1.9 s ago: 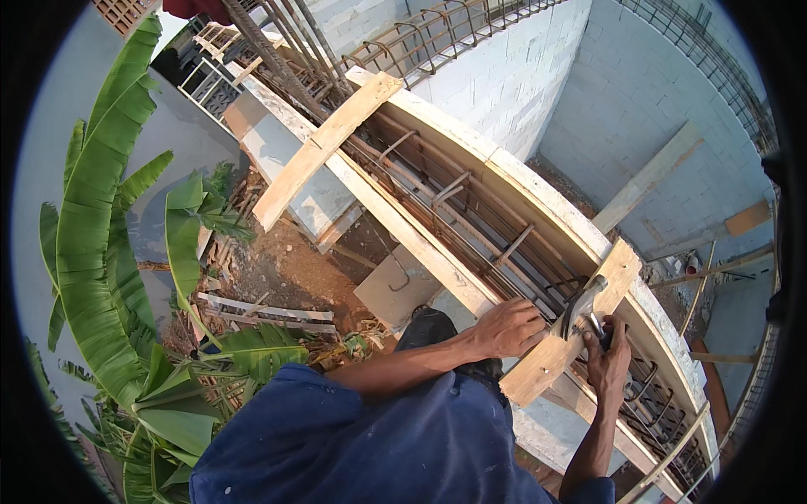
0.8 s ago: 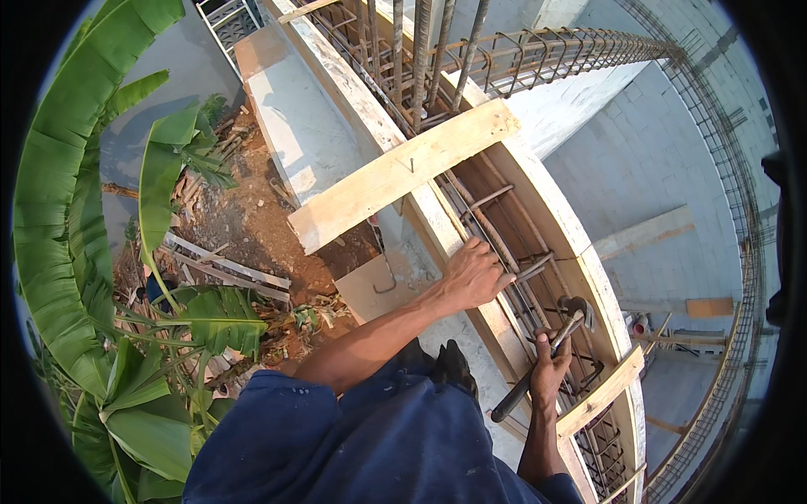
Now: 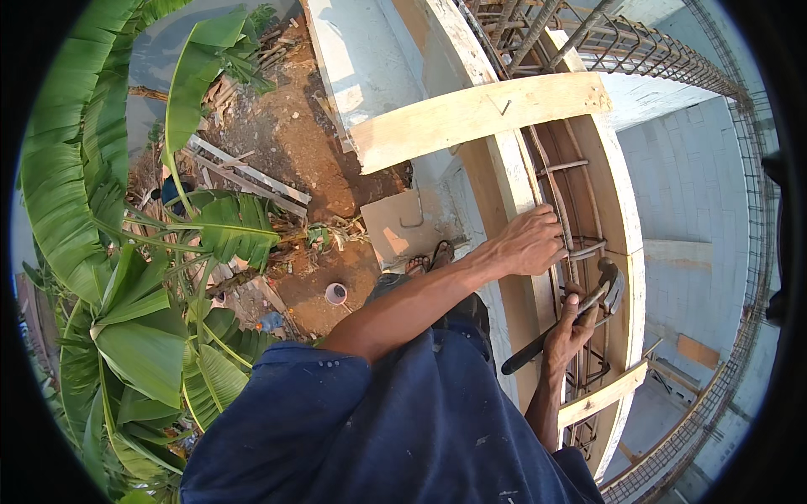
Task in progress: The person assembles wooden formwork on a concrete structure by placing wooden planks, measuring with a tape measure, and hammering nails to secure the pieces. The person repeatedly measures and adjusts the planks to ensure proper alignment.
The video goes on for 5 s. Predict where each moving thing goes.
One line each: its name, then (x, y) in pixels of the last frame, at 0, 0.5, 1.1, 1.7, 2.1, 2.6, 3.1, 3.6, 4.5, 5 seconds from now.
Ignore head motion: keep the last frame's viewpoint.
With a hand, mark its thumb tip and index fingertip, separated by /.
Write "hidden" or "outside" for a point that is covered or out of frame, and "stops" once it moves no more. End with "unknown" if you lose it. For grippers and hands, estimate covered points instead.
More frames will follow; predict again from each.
claw hammer with black grip: (570, 318) (557, 274) (548, 273) (549, 265) (532, 205) (536, 212) (540, 226) (616, 207) (627, 198) (612, 181)
left hand: (562, 257)/(548, 248) (481, 61)/(476, 61) (494, 80)/(479, 75) (504, 95)/(500, 89) (506, 99)/(499, 89) (510, 115)/(499, 101) (506, 112)/(501, 99) (506, 110)/(502, 95) (503, 116)/(504, 99) (487, 93)/(492, 84)
right hand: (574, 296)/(573, 292) (542, 267)/(547, 265) (538, 264)/(544, 275) (571, 239)/(560, 240) (544, 184)/(541, 199) (549, 190)/(543, 196) (556, 209)/(549, 206) (618, 185)/(628, 193) (623, 181)/(632, 191) (611, 151)/(618, 165)

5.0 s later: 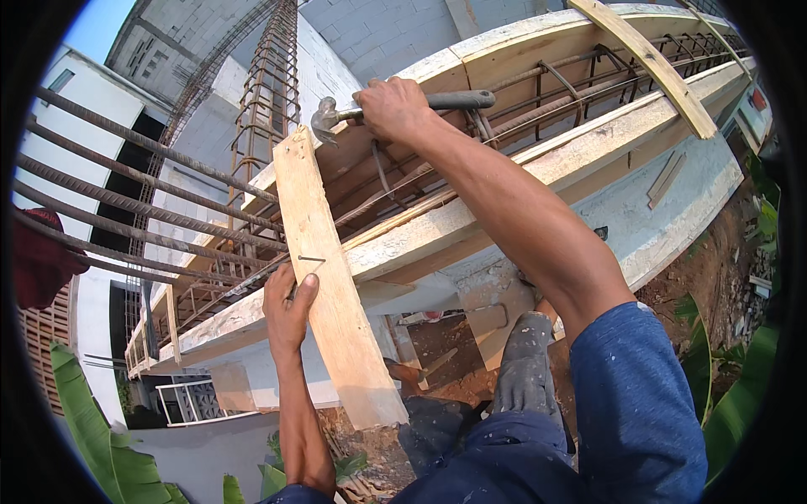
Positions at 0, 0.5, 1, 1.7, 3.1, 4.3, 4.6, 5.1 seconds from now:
claw hammer with black grip: (391, 110) (447, 139) (431, 185) (417, 163) (319, 201) (407, 81) stops
left hand: (314, 277)/(309, 268) (324, 271)/(315, 261) (330, 264)/(317, 257) (307, 253)/(313, 258) (310, 253)/(321, 259) (314, 289)/(313, 281) (313, 284)/(306, 274) (338, 267)/(337, 271)
right hand: (356, 120)/(371, 107) (382, 142)/(426, 150) (406, 162)/(439, 187) (404, 189)/(447, 205) (331, 255)/(349, 225) (413, 93)/(413, 86) (413, 94)/(418, 85) (414, 96)/(419, 86)

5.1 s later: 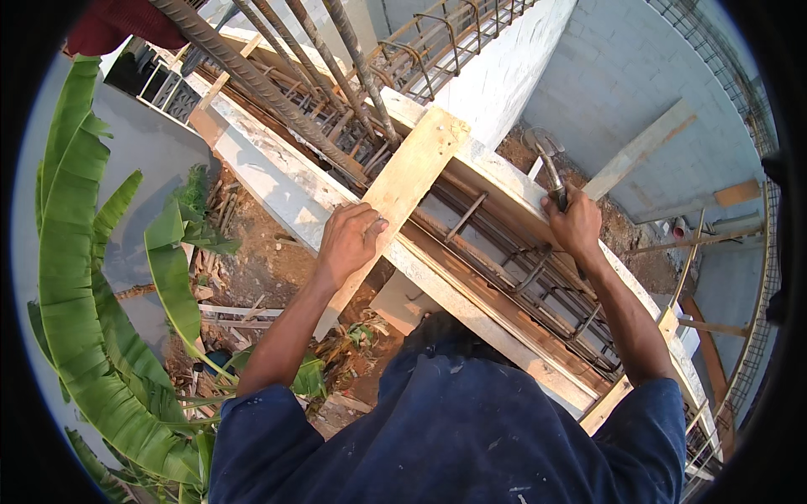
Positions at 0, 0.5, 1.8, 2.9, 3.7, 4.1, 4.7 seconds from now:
claw hammer with black grip: (557, 189) (563, 189) (413, 232) (472, 293) (471, 277) (462, 252) (460, 251)
left hand: (380, 225)/(376, 223) (366, 230)/(366, 229) (369, 237)/(374, 225) (352, 181)/(347, 178) (373, 184)/(367, 181) (377, 187)/(373, 183) (388, 206)/(375, 194)
right hand: (545, 201)/(557, 197) (549, 192)/(560, 192) (414, 255)/(437, 243) (454, 300)/(468, 297) (447, 267)/(463, 267) (441, 244)/(455, 257) (440, 239)/(453, 255)

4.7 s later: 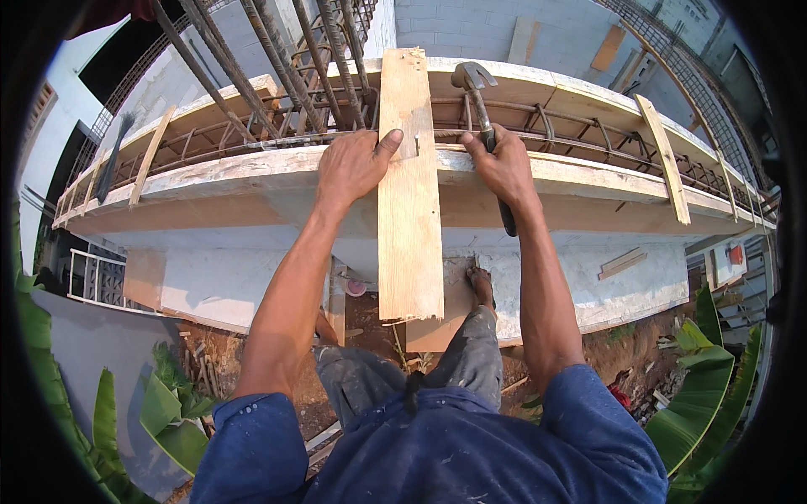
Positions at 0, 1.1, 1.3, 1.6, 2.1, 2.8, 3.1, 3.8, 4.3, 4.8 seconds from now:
claw hammer with black grip: (487, 136) (523, 158) (519, 149) (497, 138) (499, 139) (680, 22) (549, 76) (545, 94) (579, 51) (457, 65)
left hand: (401, 132)/(372, 156) (397, 127)/(373, 146) (395, 131)/(374, 151) (400, 132)/(378, 147) (393, 129)/(375, 149) (391, 129)/(373, 151) (389, 131)/(373, 152) (385, 134)/(370, 155) (374, 141)/(362, 160) (375, 139)/(358, 173)
right hand: (465, 136)/(481, 152) (508, 154)/(509, 162) (512, 145)/(510, 151) (507, 161)/(511, 154) (507, 157)/(521, 161) (607, 53)/(583, 90) (549, 120)/(552, 144) (527, 133)/(541, 165) (565, 50)/(569, 78) (457, 63)/(466, 72)

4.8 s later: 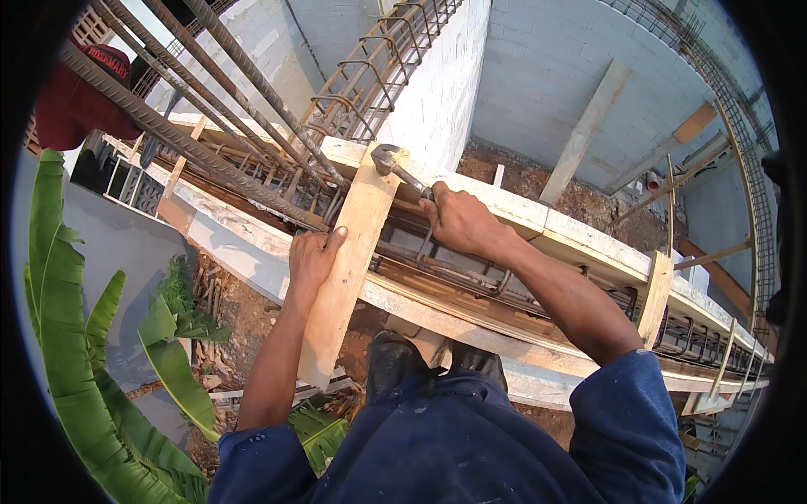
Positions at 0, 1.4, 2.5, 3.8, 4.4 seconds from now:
claw hammer with black grip: (426, 193) (552, 266) (668, 333) (677, 364) (676, 363)
left hand: (344, 230)/(331, 246) (508, 318)/(501, 309) (549, 335)/(533, 334) (616, 344)/(610, 330) (622, 323)/(618, 312)
right hand: (421, 196)/(438, 198) (550, 276)/(552, 277) (670, 322)/(663, 333) (676, 364)/(677, 364) (672, 362)/(676, 361)

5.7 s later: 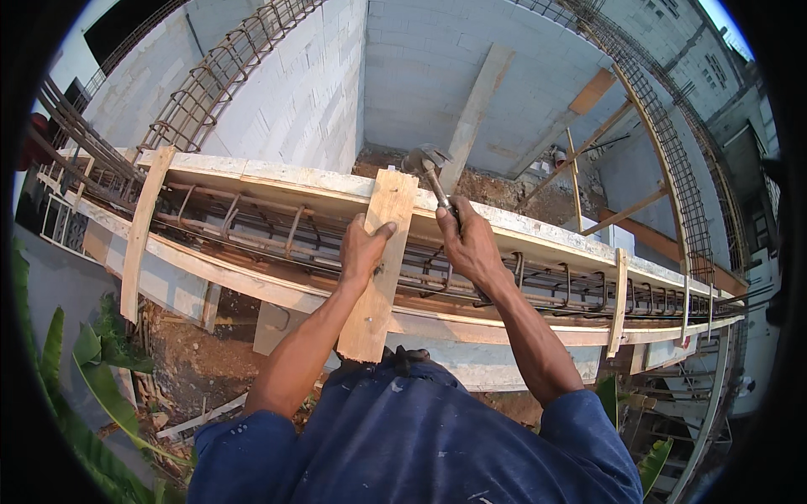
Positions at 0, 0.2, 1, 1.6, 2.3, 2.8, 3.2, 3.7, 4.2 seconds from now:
claw hammer with black grip: (443, 202) (448, 174) (512, 338) (588, 337) (496, 410) (447, 444) (459, 427) (453, 436) (450, 437)
left hand: (389, 227)/(377, 225) (390, 227)/(380, 224) (376, 208)/(368, 211) (359, 198)/(342, 202) (451, 321)/(462, 299) (442, 315)/(446, 290) (434, 306)/(436, 279) (445, 311)/(453, 288) (447, 312)/(452, 287)
right hand: (439, 214)/(447, 216) (440, 201)/(449, 202) (508, 333)/(506, 335) (585, 324)/(580, 328) (499, 397)/(482, 412) (460, 429)/(442, 439) (466, 415)/(451, 426) (460, 424)/(445, 435) (459, 424)/(444, 434)

